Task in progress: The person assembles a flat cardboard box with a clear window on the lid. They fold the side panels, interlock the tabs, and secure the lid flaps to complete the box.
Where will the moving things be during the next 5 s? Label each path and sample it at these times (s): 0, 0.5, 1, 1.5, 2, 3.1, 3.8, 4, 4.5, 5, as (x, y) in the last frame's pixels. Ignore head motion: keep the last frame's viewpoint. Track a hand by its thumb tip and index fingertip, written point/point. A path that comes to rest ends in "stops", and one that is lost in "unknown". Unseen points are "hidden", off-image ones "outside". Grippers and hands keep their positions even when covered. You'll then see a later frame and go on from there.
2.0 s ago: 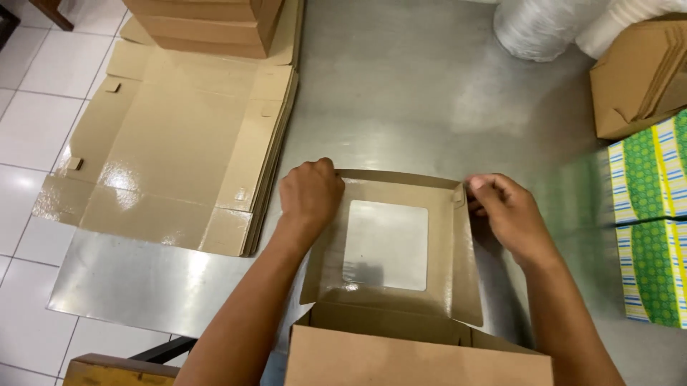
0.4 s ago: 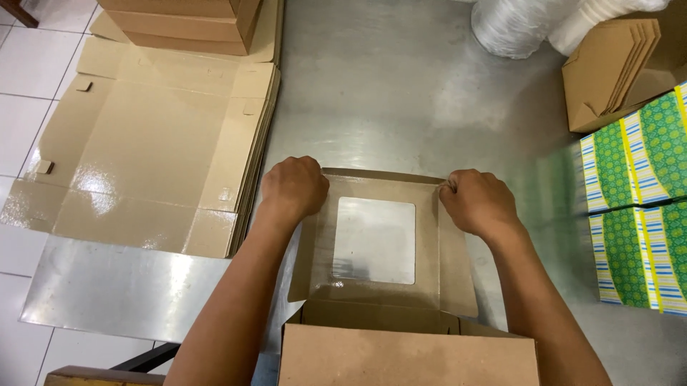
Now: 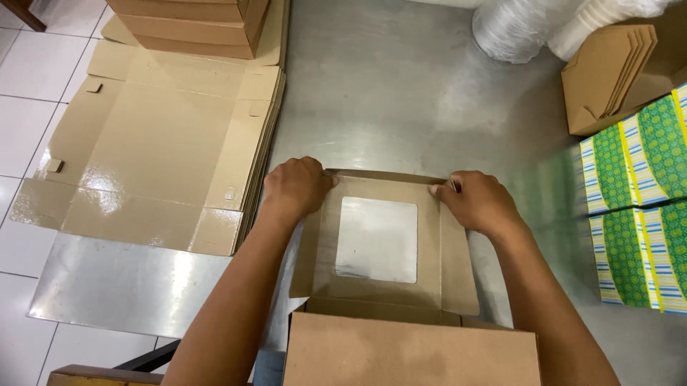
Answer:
brown cardboard box with clear window: (395, 289) (394, 291) (413, 216) (429, 157) (428, 181) (405, 116) (398, 120) (402, 120) stops
left hand: (326, 177)/(312, 183) (317, 177)/(312, 189) (336, 113)/(321, 129) (344, 67)/(317, 74) (338, 156)/(346, 128) (303, 109)/(311, 59) (339, 141)/(327, 158) (329, 149)/(337, 155) (339, 157)/(336, 162) (349, 160)/(333, 133)
right hand: (444, 189)/(456, 208) (448, 191)/(460, 209) (493, 118)/(500, 139) (554, 54)/(558, 67) (484, 147)/(483, 114) (479, 64)/(472, 82) (471, 158)/(474, 139) (462, 174)/(483, 137) (439, 179)/(457, 142) (453, 176)/(457, 150)

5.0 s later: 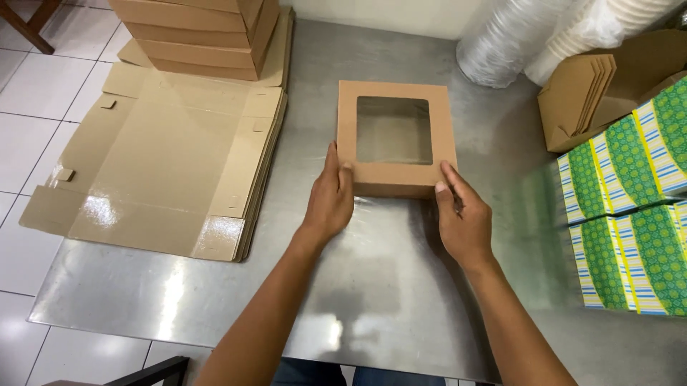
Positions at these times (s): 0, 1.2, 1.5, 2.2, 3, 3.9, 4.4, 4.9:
brown cardboard box with clear window: (394, 139) (397, 152) (401, 152) (392, 154) (394, 158) (386, 135) (390, 139) (397, 133)
left hand: (346, 170)/(331, 147) (376, 200)/(344, 128) (376, 201)/(343, 132) (413, 251)/(368, 190) (373, 207)/(322, 143) (386, 223)/(346, 181) (399, 244)/(381, 234) (377, 181)/(344, 111)
right hand: (441, 186)/(444, 163) (451, 125)/(474, 112) (437, 171)/(453, 151) (460, 143)/(459, 127) (452, 134)/(468, 111) (446, 158)/(451, 127) (455, 119)/(457, 95) (454, 114)/(472, 94)

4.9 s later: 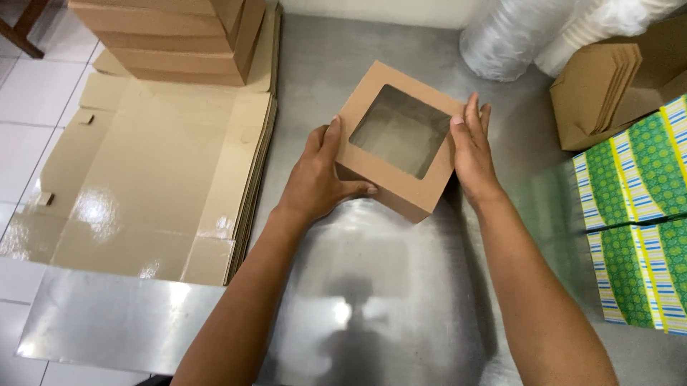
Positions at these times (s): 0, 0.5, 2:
brown cardboard box with clear window: (396, 140) (393, 152) (391, 104)
left hand: (376, 193)/(337, 118) (373, 210)/(329, 153) (298, 152)/(306, 140)
right hand: (458, 118)/(477, 93) (431, 208)/(454, 177) (424, 156)/(432, 122)

